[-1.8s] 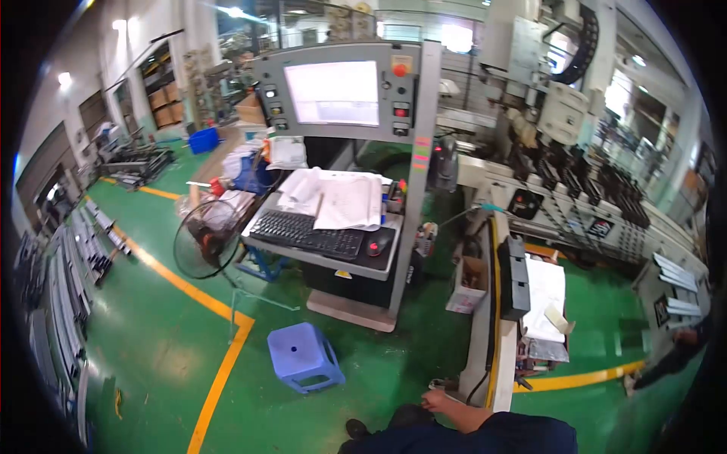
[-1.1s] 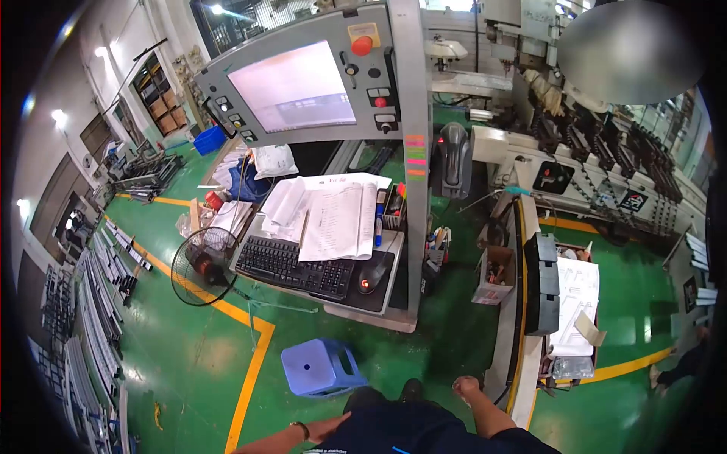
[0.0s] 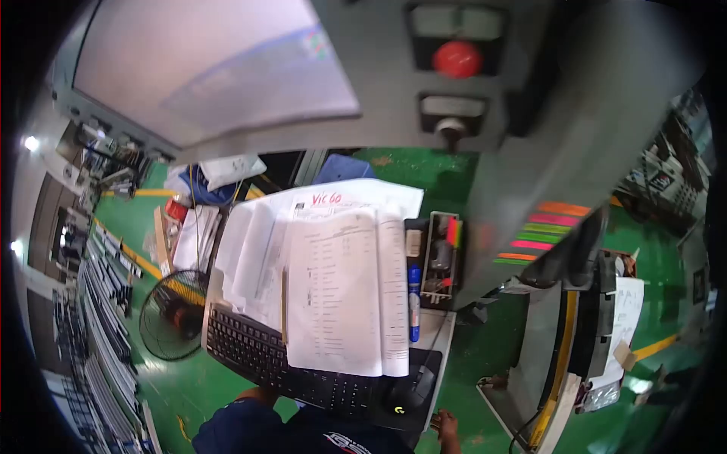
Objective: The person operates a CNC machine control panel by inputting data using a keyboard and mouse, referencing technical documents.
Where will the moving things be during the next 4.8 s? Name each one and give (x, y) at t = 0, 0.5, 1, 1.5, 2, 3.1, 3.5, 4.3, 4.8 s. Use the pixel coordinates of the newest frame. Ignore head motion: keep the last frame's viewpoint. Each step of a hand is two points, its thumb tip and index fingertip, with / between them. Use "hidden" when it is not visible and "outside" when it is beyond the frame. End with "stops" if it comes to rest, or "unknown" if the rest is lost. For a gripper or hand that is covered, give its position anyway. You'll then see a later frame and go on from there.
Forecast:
left hand: (309, 406)/(323, 393) (314, 400)/(318, 392) (311, 375)/(310, 373) (310, 368)/(318, 370) (303, 357)/(315, 354) (171, 344)/(177, 341) (155, 414)/(127, 403) (102, 350)/(79, 329) (132, 370)/(107, 346)
right hand: (444, 410)/(441, 410) (468, 400)/(465, 398) (452, 407)/(454, 403) (448, 445)/(456, 439) outside (383, 394)/(405, 383) (377, 398)/(398, 389) (373, 395)/(403, 385) (387, 393)/(411, 381)

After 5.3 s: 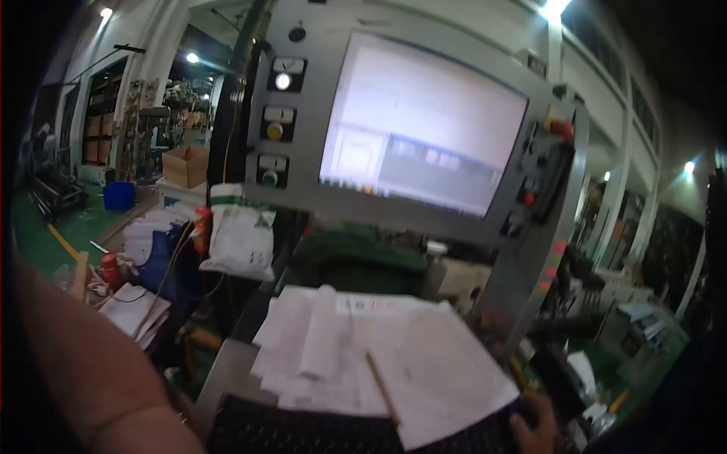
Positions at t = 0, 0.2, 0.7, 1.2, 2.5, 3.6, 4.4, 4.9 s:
right hand: (514, 415)/(527, 393) (516, 418)/(529, 396) (517, 428)/(530, 399) (514, 426)/(524, 399) (514, 425)/(522, 401) (514, 426)/(523, 401) stops

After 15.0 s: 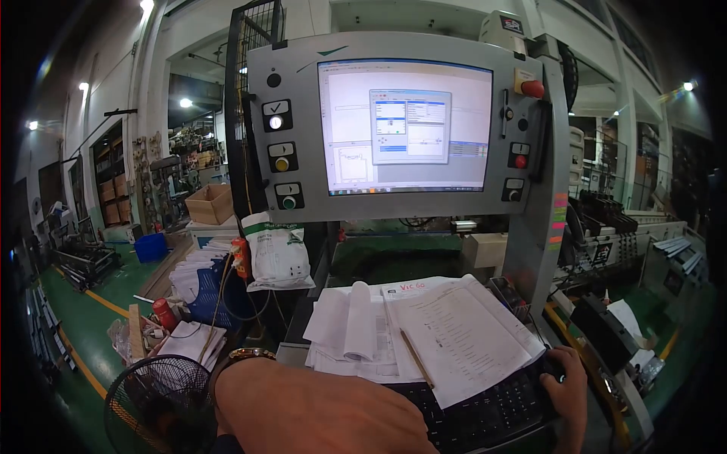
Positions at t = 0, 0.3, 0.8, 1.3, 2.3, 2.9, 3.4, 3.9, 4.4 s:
left hand: outside outside outside outside outside/(459, 429) outside/(475, 418) (457, 444)/(451, 391) outside/(467, 411) outside/(467, 407)

